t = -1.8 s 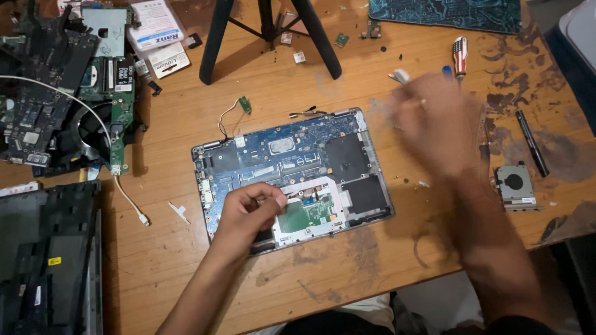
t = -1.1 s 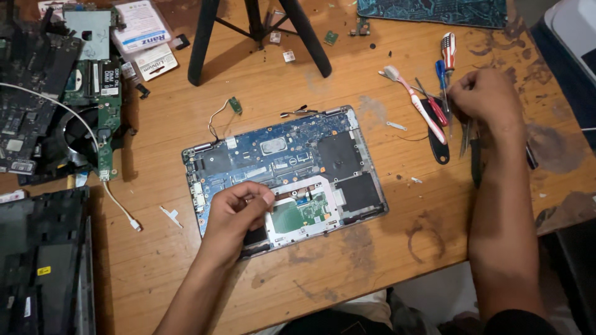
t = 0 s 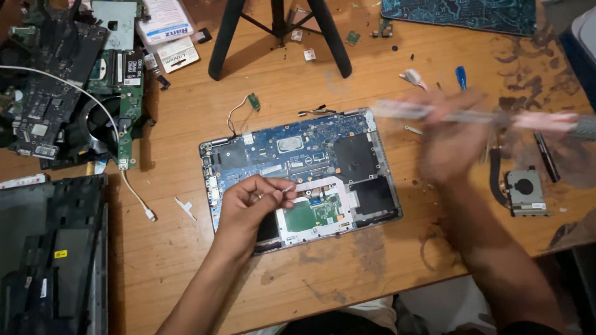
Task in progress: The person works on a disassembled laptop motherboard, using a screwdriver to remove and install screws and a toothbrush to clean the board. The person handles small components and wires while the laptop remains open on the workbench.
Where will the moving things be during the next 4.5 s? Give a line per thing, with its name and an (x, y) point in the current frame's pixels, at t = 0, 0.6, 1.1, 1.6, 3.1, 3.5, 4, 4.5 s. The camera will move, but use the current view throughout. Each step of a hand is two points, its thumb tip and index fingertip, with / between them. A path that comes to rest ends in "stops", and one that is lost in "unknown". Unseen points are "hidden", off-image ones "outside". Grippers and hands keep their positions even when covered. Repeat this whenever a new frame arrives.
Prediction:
flag-patterned screwdriver: (517, 120) (407, 208) (394, 237) (403, 222) (224, 88) (220, 88) (206, 90) (186, 94)
left hand: (279, 193)/(278, 198) (285, 196)/(285, 200) (287, 197)/(288, 198) (286, 192)/(289, 193) (208, 154)/(210, 134) (205, 158)/(211, 136) (226, 154)/(220, 141) (222, 147)/(221, 138)
right hand: (481, 105)/(445, 109) (327, 205)/(333, 202) (316, 215)/(325, 211) (318, 208)/(335, 206) (229, 132)/(228, 128) (229, 131)/(227, 128) (215, 140)/(224, 127) (209, 135)/(211, 121)

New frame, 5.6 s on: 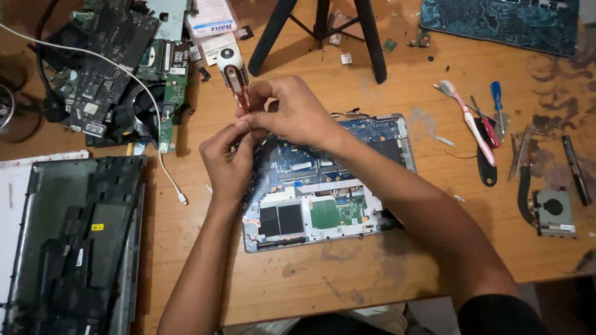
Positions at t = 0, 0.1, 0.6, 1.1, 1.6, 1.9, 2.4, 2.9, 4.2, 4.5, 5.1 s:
flag-patterned screwdriver: (238, 86) (241, 87) (240, 89) (236, 88) (465, 38) outside outside outside (566, 134) stops
left hand: (252, 131)/(253, 121) (252, 131)/(254, 124) (249, 133)/(250, 120) (250, 134)/(252, 126) (248, 136)/(247, 119) (246, 137)/(247, 125) (247, 137)/(250, 133) (249, 137)/(252, 133) (263, 138)/(264, 134) stops
right hand: (244, 121)/(245, 111) (245, 125)/(245, 114) (245, 124)/(243, 115) (241, 127)/(245, 115) (448, 35)/(440, 40) (563, 64)/(562, 68) (590, 84)/(594, 62) outside (453, 112)/(459, 102) (364, 112)/(360, 101) (359, 124)/(356, 118)

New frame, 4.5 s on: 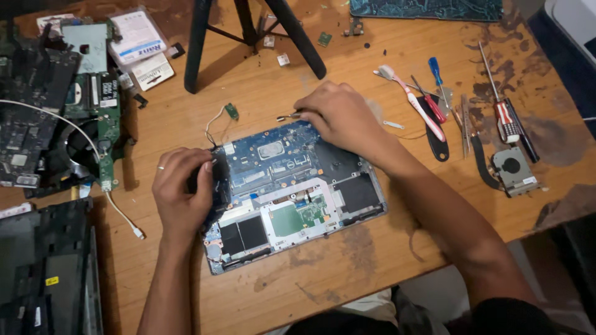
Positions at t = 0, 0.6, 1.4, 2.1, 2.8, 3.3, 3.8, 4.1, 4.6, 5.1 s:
black laptop cable with connector: (293, 116) (294, 128) stops
left hand: (207, 161)/(207, 156) (210, 161)/(210, 158) (213, 163)/(213, 159) (214, 163)/(214, 159) (215, 163)/(215, 159) stops
right hand: (305, 116)/(300, 106) (304, 128)/(301, 123) (306, 131)/(302, 126) (324, 131)/(302, 129) (321, 134)/(302, 129) (319, 135)/(303, 130) (322, 137)/(303, 131) (322, 136)/(303, 131) (302, 132)/(303, 128) (302, 133)/(305, 128)

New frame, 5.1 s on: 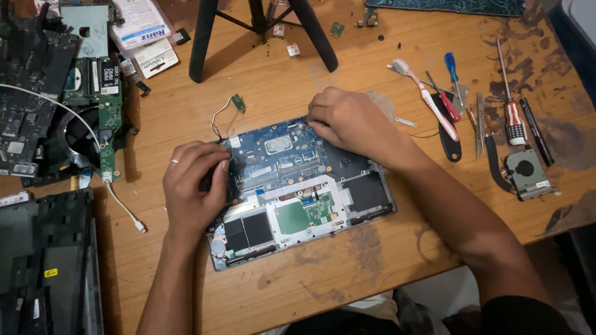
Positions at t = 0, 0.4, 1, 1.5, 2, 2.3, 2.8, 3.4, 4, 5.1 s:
right hand: (312, 127)/(314, 122) (314, 129)/(311, 123) (335, 130)/(314, 124) (329, 133)/(312, 124) (310, 127)/(309, 120) (311, 125)/(310, 121) (311, 127)/(312, 120) (311, 129)/(311, 120) (309, 127)/(312, 119) (310, 124)/(308, 119)

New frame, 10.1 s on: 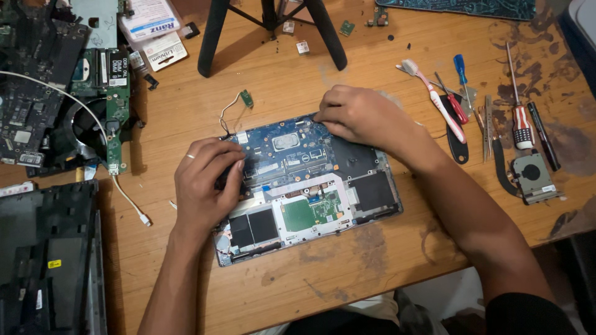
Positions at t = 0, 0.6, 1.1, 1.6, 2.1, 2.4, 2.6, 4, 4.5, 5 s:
right hand: (326, 126)/(319, 120) (326, 129)/(320, 122) (326, 130)/(320, 123) (341, 124)/(321, 122) (346, 117)/(320, 121) (341, 119)/(318, 123) (343, 120)/(319, 122) (349, 121)/(325, 123) (338, 126)/(323, 124) (322, 127)/(323, 119)

